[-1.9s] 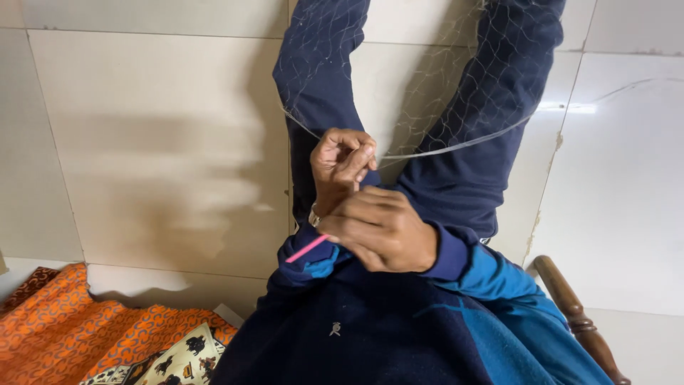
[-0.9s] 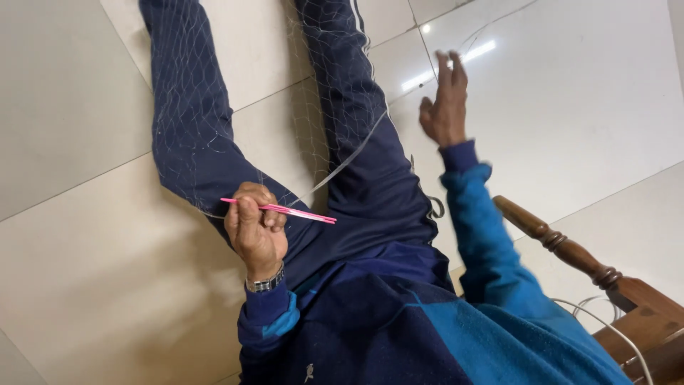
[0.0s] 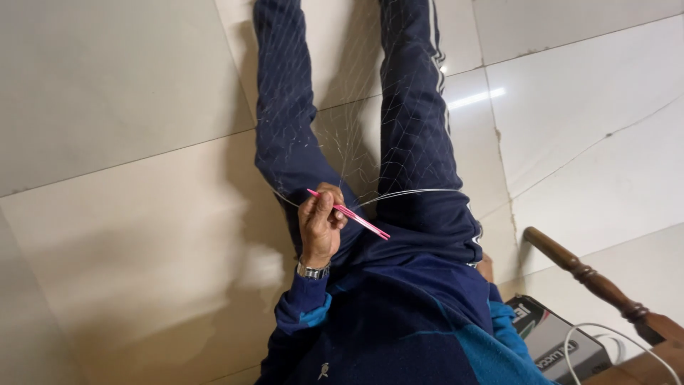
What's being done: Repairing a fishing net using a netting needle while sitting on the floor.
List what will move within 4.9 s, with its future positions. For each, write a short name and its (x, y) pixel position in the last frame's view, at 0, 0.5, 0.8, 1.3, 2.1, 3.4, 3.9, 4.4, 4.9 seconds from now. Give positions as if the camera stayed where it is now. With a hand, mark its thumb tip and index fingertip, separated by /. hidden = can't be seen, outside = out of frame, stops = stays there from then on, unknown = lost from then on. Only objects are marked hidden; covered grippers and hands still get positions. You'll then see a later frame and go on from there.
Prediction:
pink netting needle: (348, 214) (372, 206) (373, 204) (369, 211) (310, 334) (250, 353) (267, 328) (274, 317) (390, 181)
fishing net: (358, 123) (359, 128) (350, 132) (351, 145) (355, 139) (348, 141) (352, 140) (352, 140) (349, 146)
thin line with small weights: (582, 153) (577, 161) (556, 172) (544, 175) (533, 179) stops
left hand: (327, 192)/(340, 204) (350, 181)/(361, 192) (352, 181)/(362, 189) (351, 195)/(365, 200) (361, 186)/(363, 181) (353, 174)/(357, 176) (360, 186)/(361, 183) (354, 193)/(363, 193) (343, 189)/(351, 191)
right hand: (470, 252)/(466, 250) (456, 260)/(452, 258) (449, 265)/(444, 264) (469, 257)/(465, 255) (335, 302)/(323, 294) (270, 329)/(272, 327) (287, 303)/(287, 310) (299, 302)/(286, 301) (405, 180)/(398, 177)

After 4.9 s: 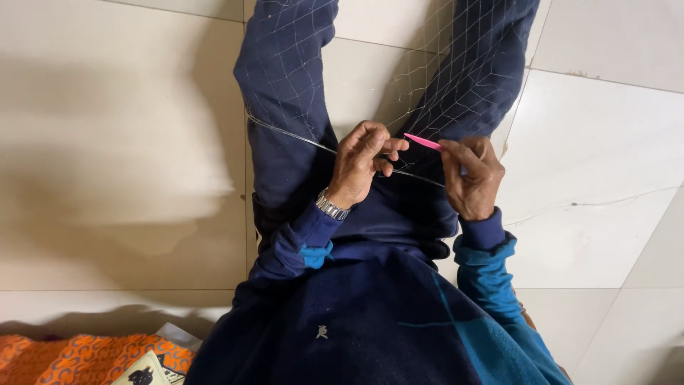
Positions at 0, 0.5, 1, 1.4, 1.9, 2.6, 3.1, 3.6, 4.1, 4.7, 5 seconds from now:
pink netting needle: (430, 144) (355, 176) (305, 233) (367, 152) (235, 234) (234, 243) (260, 137) (429, 147) (430, 144) (403, 137) (290, 307)
left hand: (382, 131)/(387, 137) (386, 143)/(391, 146) (377, 140)/(382, 149) (393, 154)/(385, 151) (390, 144)/(392, 136) (393, 144)/(394, 138) (390, 134)/(392, 134) (398, 140)/(401, 140) (404, 142)/(405, 143) (411, 147)/(413, 146) (399, 145)/(399, 149)
right hand: (446, 150)/(441, 143) (383, 182)/(370, 165) (340, 230)/(311, 216) (410, 139)/(391, 141) (271, 222)/(259, 212) (270, 224)/(261, 229) (321, 137)/(279, 128) (436, 150)/(439, 145) (439, 149)/(441, 143) (408, 143)/(410, 129) (321, 285)/(296, 285)

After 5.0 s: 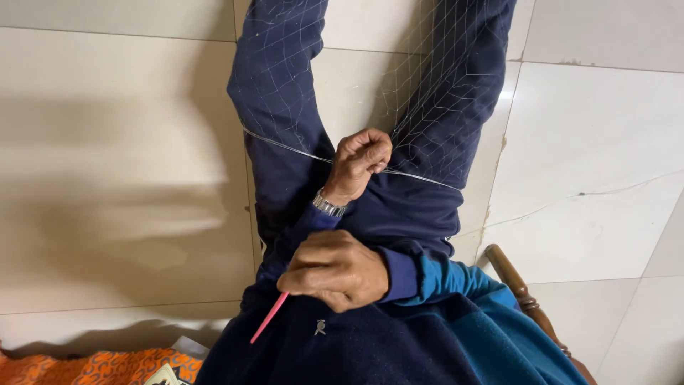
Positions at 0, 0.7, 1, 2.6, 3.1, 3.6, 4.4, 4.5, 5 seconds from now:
pink netting needle: (274, 311) (305, 287) (422, 141) hidden hidden (589, 53) (405, 168) (397, 168) (364, 121)
fishing net: (401, 83) (394, 86) (393, 84) (404, 91) (405, 88) (403, 97) (397, 89) (399, 90) (399, 81)
left hand: (386, 146)/(386, 150) (374, 154)/(379, 157) (369, 144)/(374, 150) (384, 129)/(397, 117) (398, 145)/(390, 118) (383, 148)/(390, 146) (373, 147)/(376, 149) (376, 153)/(377, 154) (378, 151)/(380, 151)
right hand: (302, 288)/(281, 289) (337, 242)/(322, 243) (440, 137)/(431, 135) unknown

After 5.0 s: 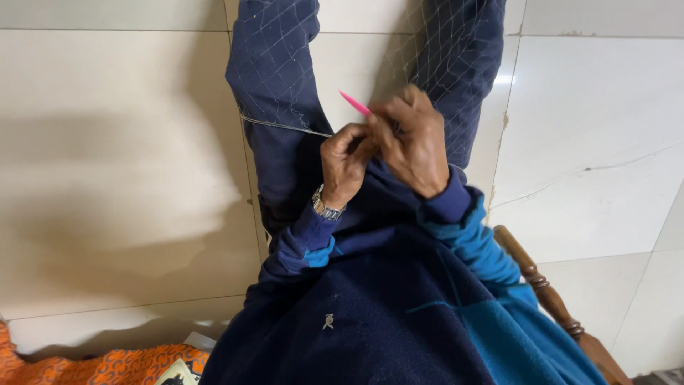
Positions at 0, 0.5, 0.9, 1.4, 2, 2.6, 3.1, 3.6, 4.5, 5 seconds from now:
pink netting needle: (361, 108) (447, 10) (461, 15) outside (204, 133) (419, 70) (399, 136) (383, 104) (438, 126) (423, 136)
fishing net: (395, 64) (398, 78) (394, 78) (432, 62) (407, 79) (398, 69) (399, 65) (399, 61) (405, 72) (404, 71)
left hand: (379, 138)/(380, 139) (378, 129)/(378, 128) (366, 136)/(364, 128) (373, 134)/(372, 138) (374, 133)/(372, 127) (376, 127)/(376, 131) (378, 127)/(379, 129) (387, 133)/(391, 139) (397, 139)/(395, 146) (392, 139)/(393, 143)
right hand: (370, 115)/(369, 112) (358, 44)/(357, 40) (343, 30)/(340, 20) (304, 7)/outside (232, 130)/(229, 132) (439, 67)/(430, 67) (414, 135)/(409, 125) (388, 108)/(385, 103) (413, 139)/(412, 149) (417, 131)/(415, 134)

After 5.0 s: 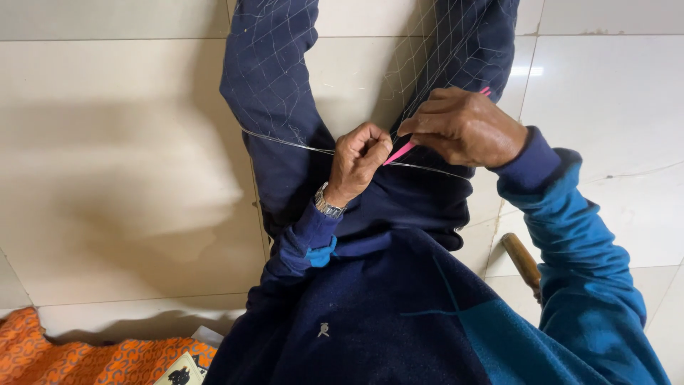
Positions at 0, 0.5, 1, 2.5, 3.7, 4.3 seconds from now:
pink netting needle: (419, 140) (332, 251) (245, 289) (390, 144) (560, 20) (470, 78)
fishing net: (401, 75) (407, 74) (405, 78) (412, 76) stops
left hand: (389, 143)/(390, 146) (382, 143)/(382, 145) (374, 139)/(379, 139) (392, 135)/(399, 140) (398, 158)/(398, 151) (425, 155)/(427, 144)
right hand: (413, 135)/(411, 138) (345, 233)/(342, 230) (278, 282)/(266, 275) (396, 150)/(396, 137) outside (495, 80)/(478, 72)

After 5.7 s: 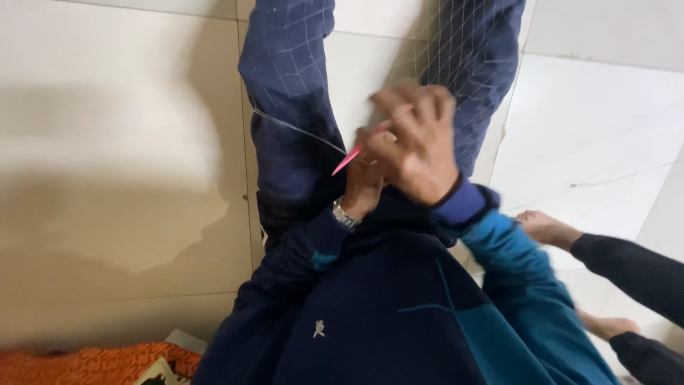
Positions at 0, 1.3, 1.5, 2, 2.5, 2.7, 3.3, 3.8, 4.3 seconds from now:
pink netting needle: (358, 150) (285, 180) (290, 189) (295, 198) (310, 194) (303, 196) (294, 192) (290, 194) (329, 152)
fishing net: (411, 64) (397, 73) (395, 74) (395, 75) (391, 75) (390, 76) (395, 77) (391, 75) (394, 67)
left hand: (387, 164)/(393, 156) (385, 144)/(382, 135) (379, 143)/(380, 134) (388, 142)/(384, 134) (377, 131)/(379, 130) (376, 131)/(378, 130) (373, 144)/(370, 127) (378, 135)/(374, 127) (382, 136)/(384, 140)
right hand: (350, 136)/(353, 135) (271, 187)/(263, 187) (275, 198)/(267, 195) (281, 204)/(275, 204) (296, 199)/(291, 202) (289, 201)/(285, 205) (273, 202)/(273, 201) (272, 201)/(270, 203) (339, 135)/(334, 137)

